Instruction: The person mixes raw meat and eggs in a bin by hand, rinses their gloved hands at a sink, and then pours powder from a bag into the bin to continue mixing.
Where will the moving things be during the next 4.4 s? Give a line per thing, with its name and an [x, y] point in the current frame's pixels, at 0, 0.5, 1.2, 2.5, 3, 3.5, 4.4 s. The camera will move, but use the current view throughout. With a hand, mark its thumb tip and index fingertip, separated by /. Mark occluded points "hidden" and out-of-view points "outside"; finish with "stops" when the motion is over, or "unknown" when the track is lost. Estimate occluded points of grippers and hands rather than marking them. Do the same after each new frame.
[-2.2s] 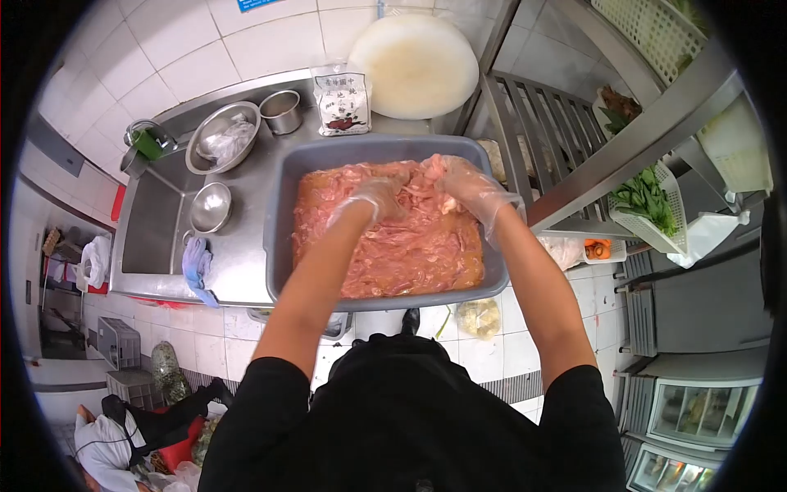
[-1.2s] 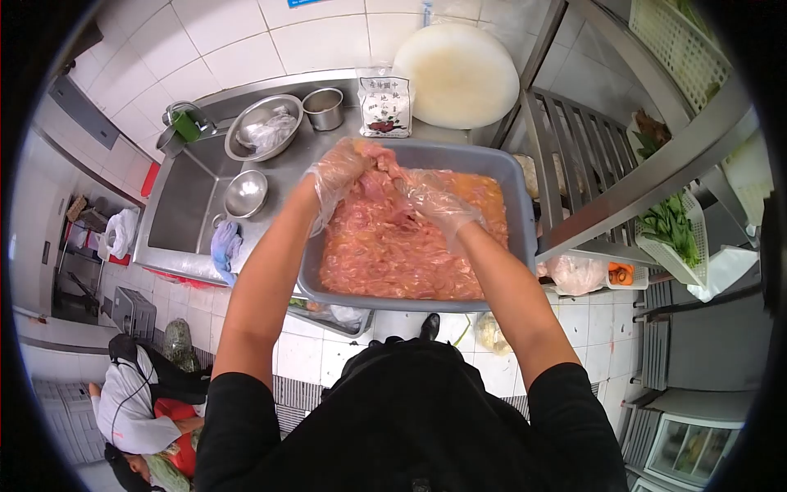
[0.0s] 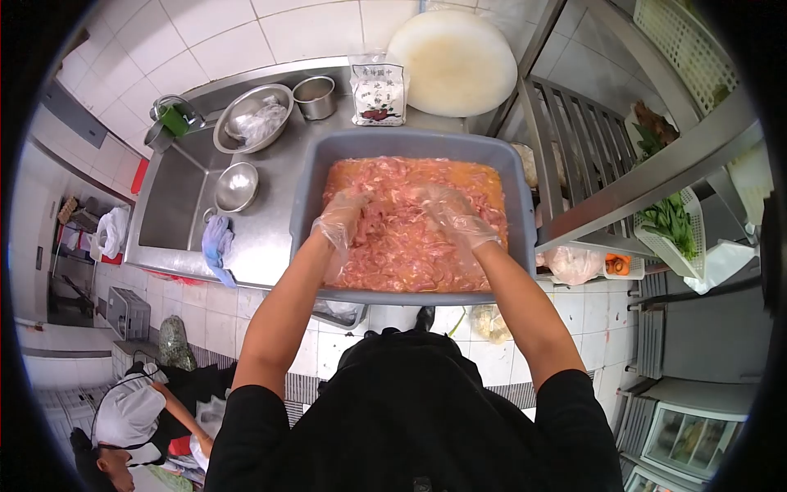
left hand: [375, 199]/[378, 196] [367, 193]/[370, 205] [401, 232]/[388, 214] [373, 157]/[402, 159] [368, 157]/[402, 164] [382, 177]/[403, 180] [388, 243]/[388, 221]
right hand: [429, 204]/[423, 197] [431, 190]/[425, 195] [432, 271]/[439, 265] [461, 176]/[448, 162] [413, 211]/[421, 210] [403, 198]/[384, 197] [372, 206]/[361, 208]

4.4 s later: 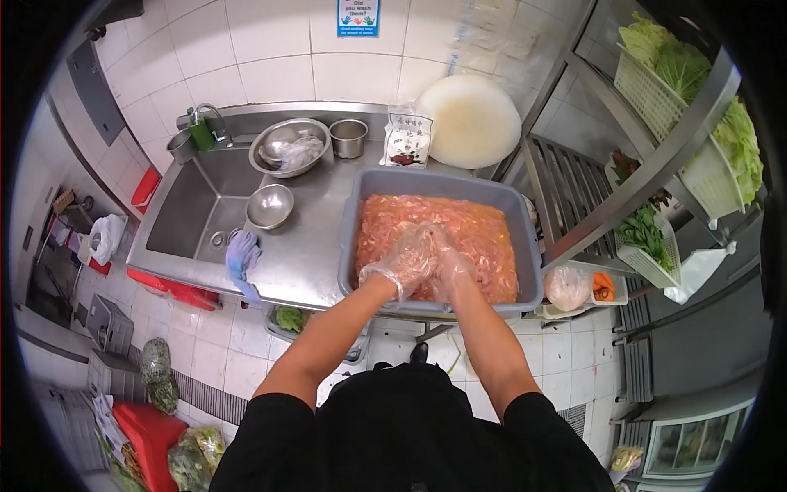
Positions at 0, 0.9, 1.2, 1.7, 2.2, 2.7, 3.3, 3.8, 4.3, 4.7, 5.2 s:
left hand: [436, 254]/[434, 238] [415, 182]/[436, 185] [431, 193]/[440, 191] [406, 164]/[423, 167] [383, 192]/[393, 192] [303, 172]/[323, 166] [203, 164]/[204, 164] [215, 139]/[215, 131] [201, 149]/[207, 152] [211, 154]/[215, 153] [206, 144]/[218, 143]
right hand: [426, 222]/[416, 224] [481, 196]/[471, 196] [438, 211]/[437, 219] [444, 212]/[438, 216] [414, 222]/[403, 225] [372, 207]/[367, 213] [263, 180]/[266, 178] [204, 163]/[203, 167] [217, 155]/[215, 158] [212, 154]/[212, 154] [219, 150]/[218, 153]

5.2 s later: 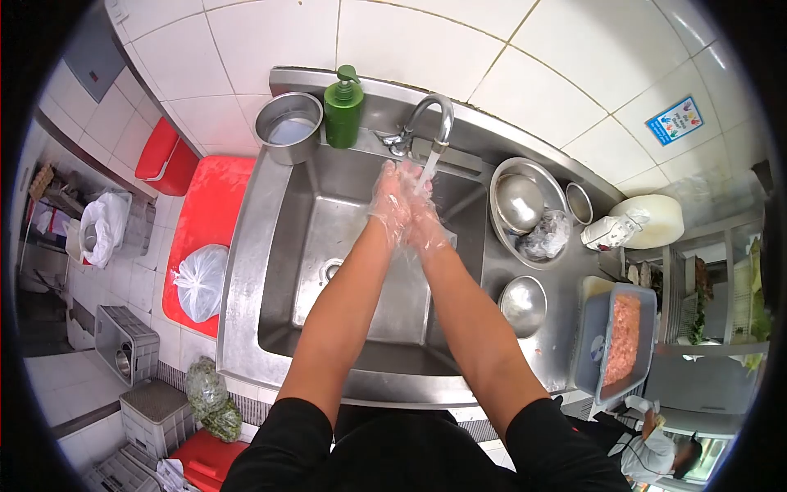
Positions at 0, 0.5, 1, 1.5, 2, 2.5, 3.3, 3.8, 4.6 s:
left hand: [393, 163]/[414, 165] [411, 217]/[412, 207] [420, 217]/[417, 204] [412, 189]/[406, 176] [395, 199]/[404, 207] [347, 175]/[380, 169] [397, 189]/[406, 194] [392, 220]/[394, 197] [372, 136]/[375, 130]
right hand: [416, 179]/[400, 176] [396, 185]/[392, 191] [394, 194]/[396, 194] [413, 171]/[401, 171] [415, 184]/[406, 184] [394, 195]/[399, 191] [401, 188]/[399, 189] [405, 174]/[394, 177] [391, 259]/[390, 260]

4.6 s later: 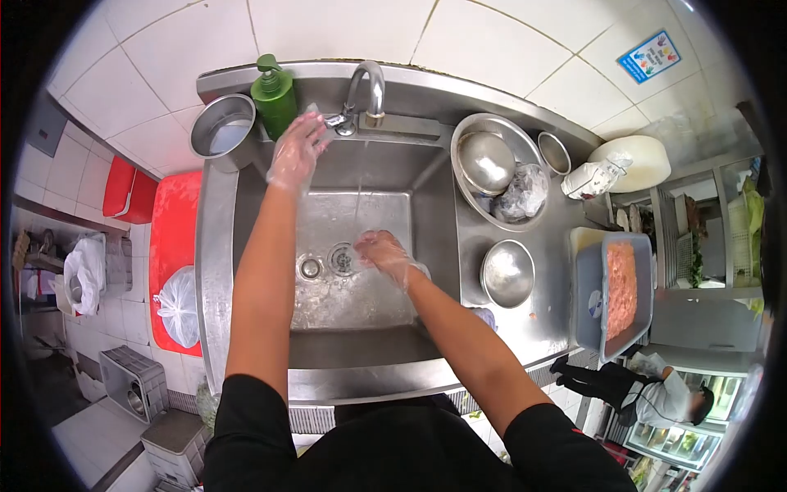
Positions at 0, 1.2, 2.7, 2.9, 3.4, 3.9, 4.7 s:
printed bag of starch powder: [593, 178] [593, 178] [593, 178] [593, 179] [609, 177] [696, 287] [653, 310]
chrome faucet lever: [334, 121] [447, 199] hidden hidden hidden hidden hidden
left hand: [310, 122]/[314, 114] [418, 346]/[387, 330] [590, 154]/[577, 131] [592, 158]/[586, 147] [605, 150]/[597, 146] [709, 247]/[702, 243] [652, 270]/[649, 265]
right hand: [356, 247]/[355, 248] [501, 445]/[502, 444] [620, 390]/[617, 390] [640, 355]/[637, 355] [660, 311]/[658, 309] [671, 300]/[665, 263] [655, 322]/[650, 318]

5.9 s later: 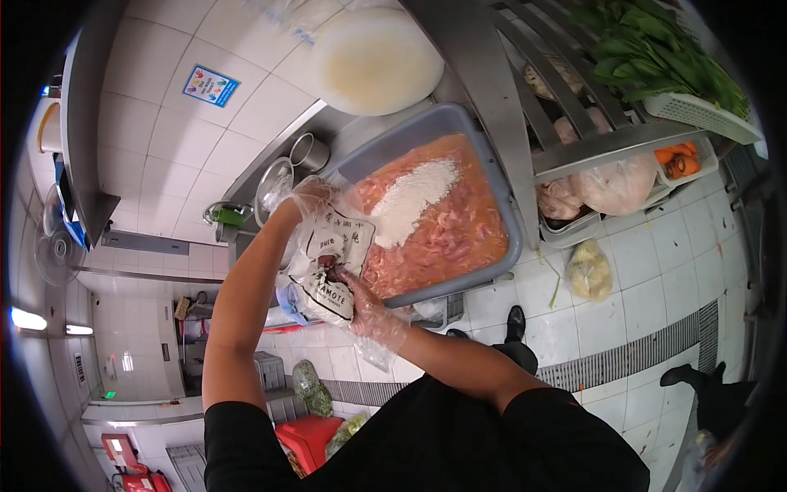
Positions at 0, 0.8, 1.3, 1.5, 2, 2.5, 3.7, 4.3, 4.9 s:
printed bag of starch powder: [332, 261] [330, 260] [350, 241] [362, 232] [353, 232] [314, 264] [316, 253] [240, 152] [339, 128]
left hand: [327, 204]/[331, 199] [336, 200]/[343, 191] [360, 178]/[366, 172] [374, 165]/[387, 157] [370, 165]/[379, 158] [305, 206]/[311, 199] [307, 203]/[315, 188] [212, 120]/[222, 116] [300, 117]/[297, 111]
right hand: [339, 268]/[324, 271] [329, 271]/[317, 269] [343, 258]/[328, 258] [356, 247]/[338, 245] [341, 253]/[328, 252] [309, 309]/[300, 295] [308, 277]/[303, 281] [353, 220]/[355, 220] [459, 201]/[458, 202]

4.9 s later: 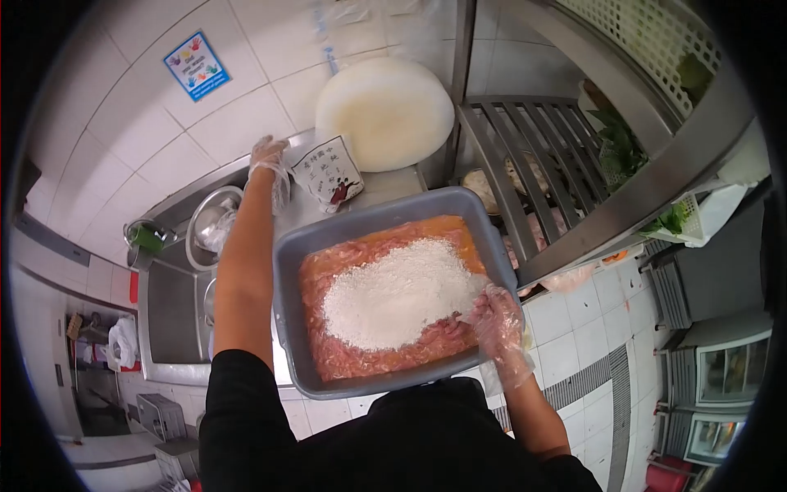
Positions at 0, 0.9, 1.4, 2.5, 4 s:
left hand: [278, 147]/[274, 138] [247, 310]/[278, 272] [319, 263]/[321, 259] [382, 241]/[392, 248] [365, 257]/[369, 259]
right hand: [490, 292]/[487, 292] [294, 322]/[301, 293] [447, 249]/[463, 238] [390, 246]/[379, 244] [396, 263]/[385, 264]

